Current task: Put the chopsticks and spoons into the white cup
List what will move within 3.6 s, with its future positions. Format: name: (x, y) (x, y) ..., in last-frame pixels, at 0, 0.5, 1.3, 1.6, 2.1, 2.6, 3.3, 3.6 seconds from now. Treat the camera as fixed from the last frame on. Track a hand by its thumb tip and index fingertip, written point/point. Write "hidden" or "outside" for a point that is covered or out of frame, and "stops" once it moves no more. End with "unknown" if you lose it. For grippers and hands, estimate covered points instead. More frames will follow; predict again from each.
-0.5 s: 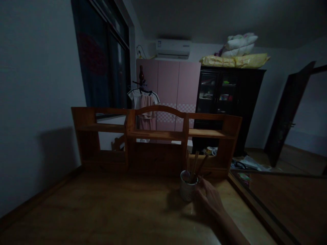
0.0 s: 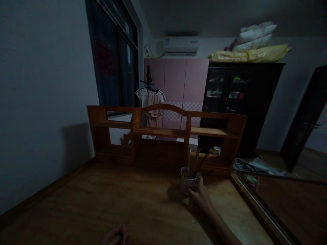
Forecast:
white cup: (189, 181) (188, 182) (160, 180) (160, 182) (161, 185) (158, 185) (161, 182) (164, 180)
bunch of wooden chopsticks: (195, 163) (194, 164) (164, 159) (156, 163) (147, 167) (144, 171) (142, 178) (142, 179)
right hand: (188, 188)/(195, 173) (185, 188)/(189, 175) (159, 193)/(165, 173) unknown

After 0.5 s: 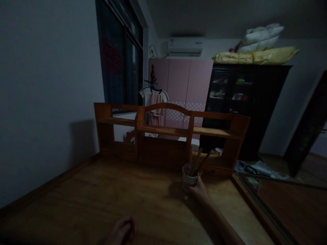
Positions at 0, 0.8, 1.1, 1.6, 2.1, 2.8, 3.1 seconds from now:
white cup: (190, 179) (163, 175) (163, 177) (163, 180) (160, 180) (164, 177) (167, 176)
bunch of wooden chopsticks: (196, 162) (167, 156) (159, 159) (151, 163) (148, 167) (145, 173) (145, 174)
left hand: (135, 222)/(134, 228) (165, 179)/(163, 167) (163, 180)/(163, 171) (160, 173)/(162, 173) (157, 173)/(159, 166) (152, 170)/(154, 170) (148, 169)/(151, 170)
right hand: (187, 184)/(191, 173) (161, 187)/(168, 169) unknown

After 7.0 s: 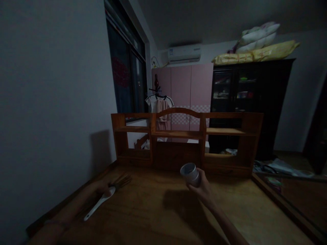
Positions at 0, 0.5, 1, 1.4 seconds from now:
white cup: (191, 175) (143, 176) (131, 174) (130, 176)
right hand: (190, 183)/(195, 169) (142, 183)/(150, 166) (127, 182)/(140, 165) (161, 168)/(161, 176)

